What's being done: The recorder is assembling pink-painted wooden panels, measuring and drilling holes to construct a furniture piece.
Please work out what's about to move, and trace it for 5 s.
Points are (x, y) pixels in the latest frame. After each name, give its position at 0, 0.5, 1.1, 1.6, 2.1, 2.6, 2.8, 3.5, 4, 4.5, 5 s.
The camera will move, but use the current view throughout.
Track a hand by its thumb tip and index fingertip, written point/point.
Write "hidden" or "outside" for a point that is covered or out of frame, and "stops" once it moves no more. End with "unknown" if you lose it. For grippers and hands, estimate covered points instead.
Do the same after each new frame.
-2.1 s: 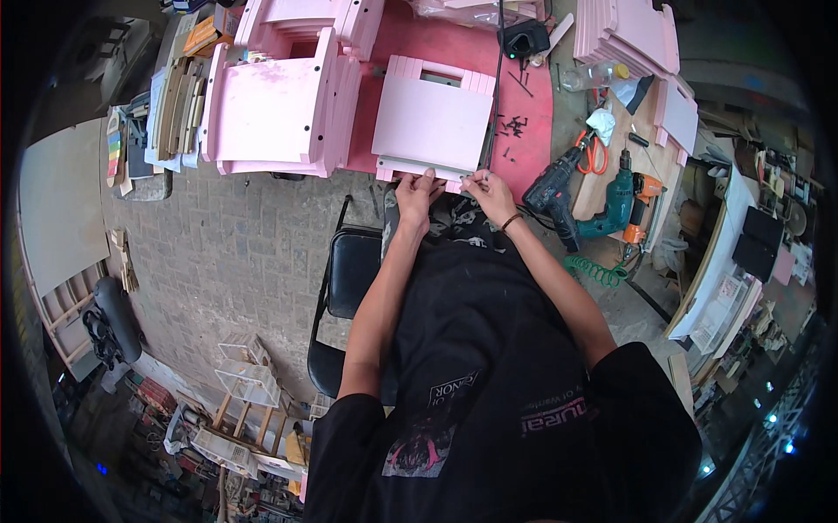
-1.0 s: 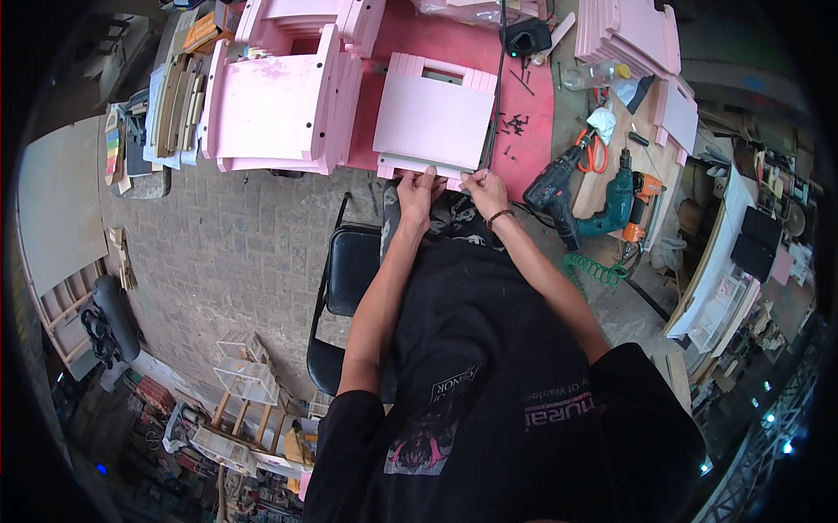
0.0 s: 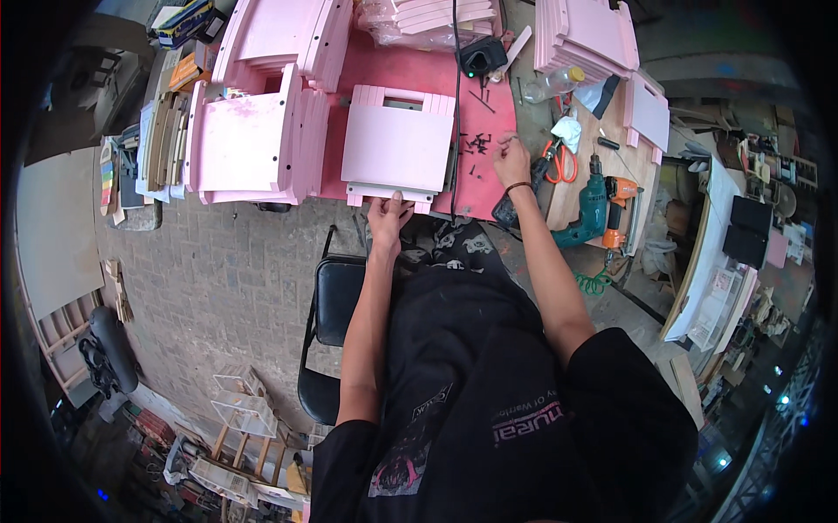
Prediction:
pink folding wooden panel assembly: (398, 146) (404, 145) (417, 138) (420, 136) (414, 139) (394, 141) (399, 142) (406, 141) stops
black cordless drill: (513, 203) (513, 203) (513, 203) (513, 203) (513, 203) (517, 198) (532, 202) (500, 219) (499, 213) (482, 231) (480, 215)
left hand: (397, 192)/(396, 192) (404, 190)/(405, 188) (414, 197)/(413, 194) (423, 199)/(425, 195) (420, 193)/(420, 187) (392, 188)/(385, 182) (397, 186)/(389, 180) (408, 186)/(400, 179) stops
right hand: (496, 146)/(500, 140) (500, 126)/(506, 125) (366, 196)/(362, 191) (376, 192)/(371, 189) (404, 203)/(396, 177) (519, 223)/(533, 183) (530, 229)/(555, 180) (510, 252)/(497, 232) (513, 243)/(496, 222) (505, 253)/(486, 207) (498, 241)/(482, 199)

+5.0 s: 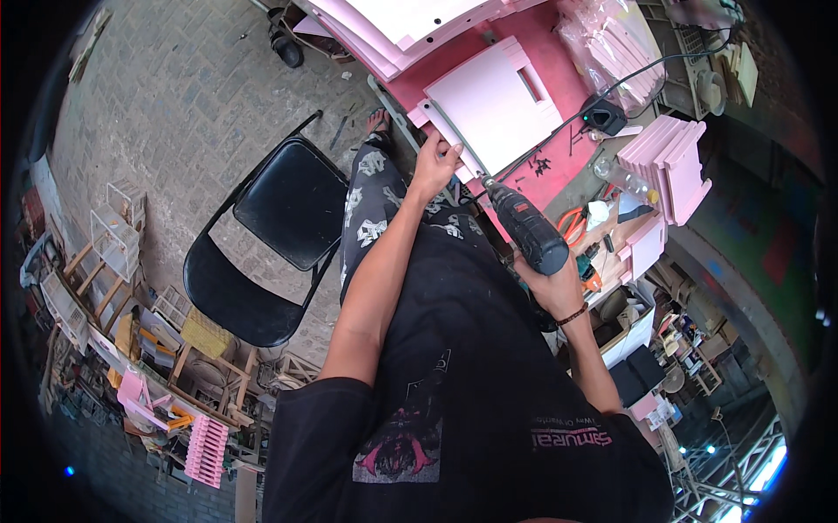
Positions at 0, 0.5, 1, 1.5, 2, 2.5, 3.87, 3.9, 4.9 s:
black cordless drill: (529, 230) (532, 228) (534, 227) (536, 223) (532, 220) (525, 224) (438, 115) (440, 112) (441, 121)
right hand: (518, 259)/(532, 217) (519, 256)/(526, 239) (512, 255)/(536, 236) (521, 249)/(535, 229) (521, 244)/(538, 216) (526, 257)/(533, 219) (493, 152)/(493, 115) (493, 146)/(494, 116) (507, 144)/(507, 122)

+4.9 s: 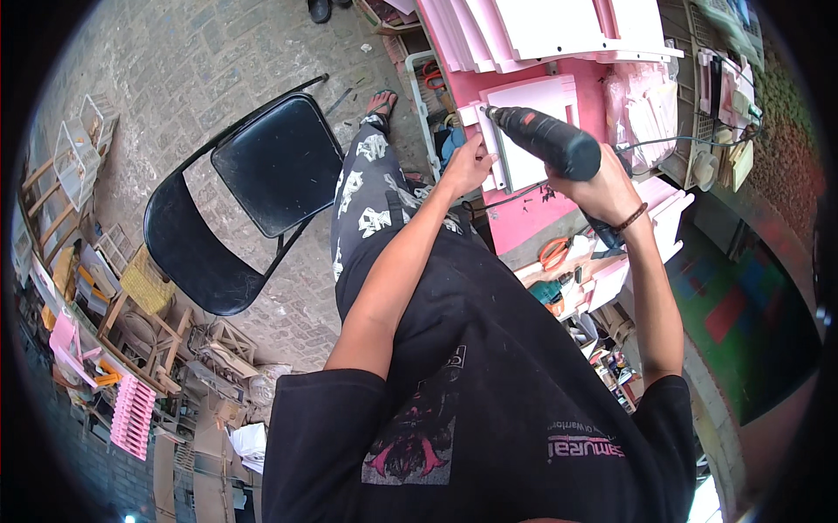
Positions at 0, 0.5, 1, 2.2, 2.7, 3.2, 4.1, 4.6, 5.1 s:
pink folding wooden panel assembly: (528, 129) (523, 130) (534, 132) (524, 129) (523, 127) (523, 131) (522, 133) (569, 142) (564, 149)
black cordless drill: (553, 143) (586, 219) (529, 243) (541, 245) stops
flat grey metal strip: (503, 157) (503, 157) (503, 157) (491, 160) (506, 162) (570, 219) (564, 215) stops
left hand: (494, 157)/(493, 142) (489, 152)/(485, 144) (472, 120)/(493, 117) (466, 137)/(495, 136) (476, 121)/(506, 130) (474, 118)/(506, 103) (517, 125)/(509, 104) (526, 169)/(548, 131) (487, 176)/(543, 136)
right hand: (555, 172)/(558, 153) (563, 238)/(573, 208) (498, 248)/(543, 235) (489, 180)/(492, 175) (500, 178)/(505, 174) (531, 222)/(527, 230) (500, 171)/(512, 175) (551, 155)/(566, 149) (522, 161)/(568, 164)

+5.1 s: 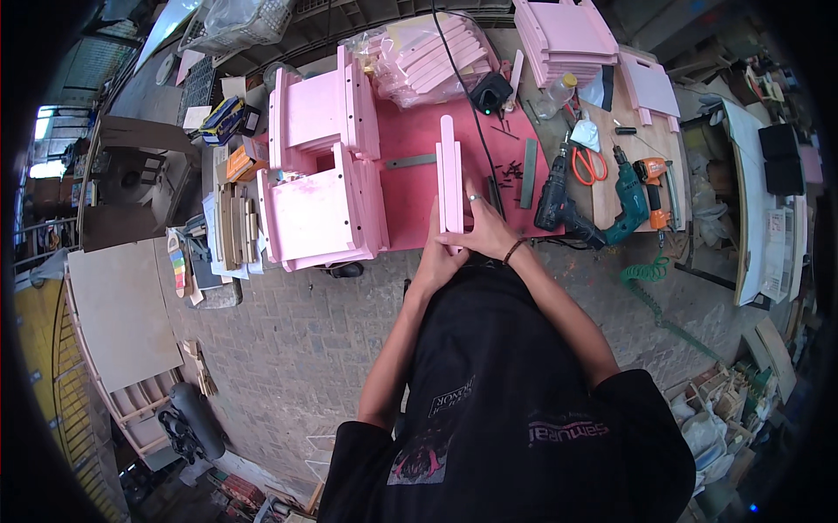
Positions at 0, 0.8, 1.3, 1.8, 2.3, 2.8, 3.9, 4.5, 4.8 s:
pink folding wooden panel assembly: (449, 180) (449, 179) (442, 172) (435, 181) (444, 180) (466, 176) (480, 171) (451, 176) (446, 177)
left hand: (466, 247)/(440, 195) (441, 229)/(428, 206) (420, 222)/(397, 214) (403, 240)/(406, 255) (425, 247)/(423, 245) (457, 249)/(452, 226) (450, 186)/(461, 197) (463, 188)/(444, 169) (453, 178)/(443, 171)
right hand: (444, 234)/(466, 173) (506, 201)/(499, 169) (491, 185)/(501, 163) (481, 198)/(490, 174) (481, 222)/(494, 187) (472, 254)/(478, 215) (478, 238)/(492, 209) (459, 259)/(479, 217) (492, 223)/(497, 192)

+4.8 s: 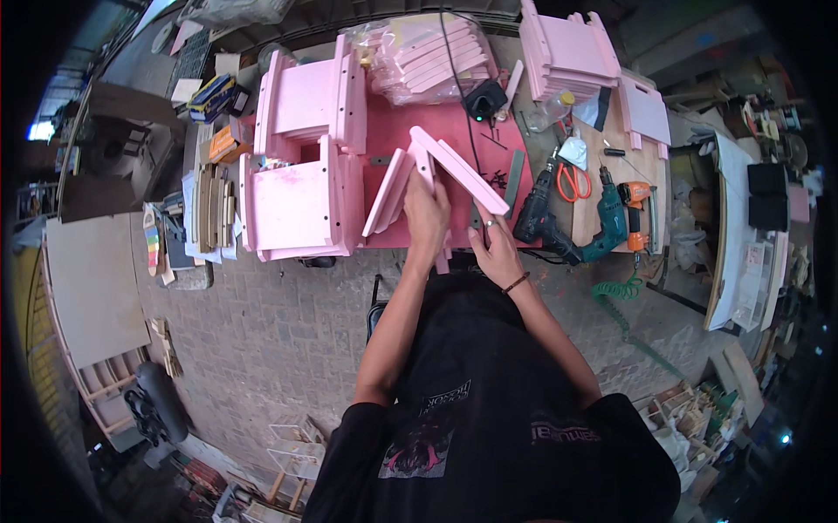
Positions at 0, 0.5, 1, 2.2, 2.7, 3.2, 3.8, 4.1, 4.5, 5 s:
pink folding wooden panel assembly: (429, 180) (416, 171) (417, 178) (428, 171) (422, 170) (416, 173) (414, 173) stops
left hand: (436, 181)/(427, 173) (415, 186)/(411, 190) (418, 184)/(413, 186) (438, 183)/(413, 165) (432, 185)/(416, 170) (418, 186)/(415, 191) (416, 186)/(412, 193) (418, 185)/(413, 192) (411, 188)/(407, 191) (404, 186)/(401, 193)
right hand: (471, 230)/(478, 200) (503, 169)/(502, 155) (497, 209)/(499, 199) (448, 163)/(441, 162) (494, 188)/(492, 189) (505, 151)/(508, 145) (509, 187)/(509, 172) (518, 176)/(517, 166) (561, 159)/(561, 155) (505, 219)/(537, 184)

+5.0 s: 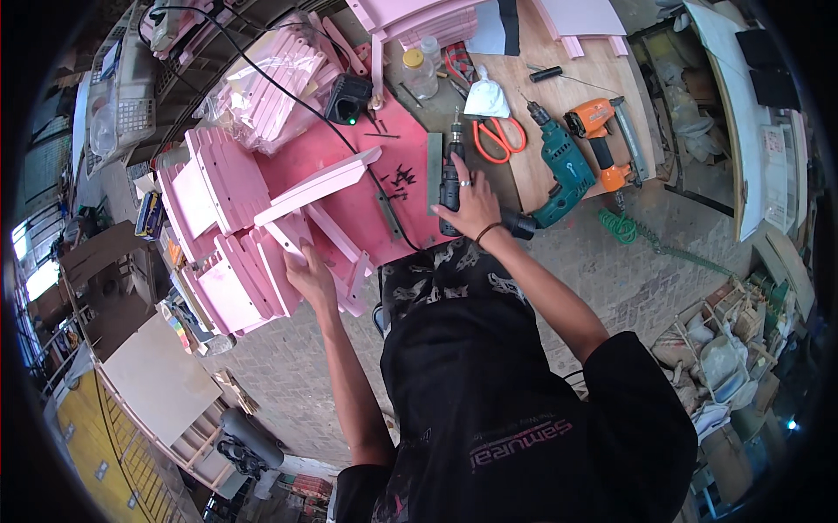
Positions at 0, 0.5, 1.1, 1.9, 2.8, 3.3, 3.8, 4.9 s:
pink folding wooden panel assembly: (308, 225) (303, 227) (301, 234) (315, 215) (317, 206) (314, 209) stops
black cordless drill: (453, 191) (490, 171) (473, 179) (497, 164) (497, 164) (497, 164) (497, 164) (483, 231)
left hand: (303, 240)/(308, 242) (306, 239)/(313, 242) (306, 238)/(312, 241) (324, 224)/(323, 221) (333, 215)/(308, 202) (333, 215)/(309, 203) (329, 216)/(318, 212) (332, 224)/(312, 217)
right hand: (437, 209)/(458, 155) (476, 184)/(517, 134) (456, 181)/(464, 149) (431, 145)/(431, 137) (310, 222)/(305, 215) (314, 226)/(308, 222) (427, 195)/(430, 158) (483, 268)/(479, 217)

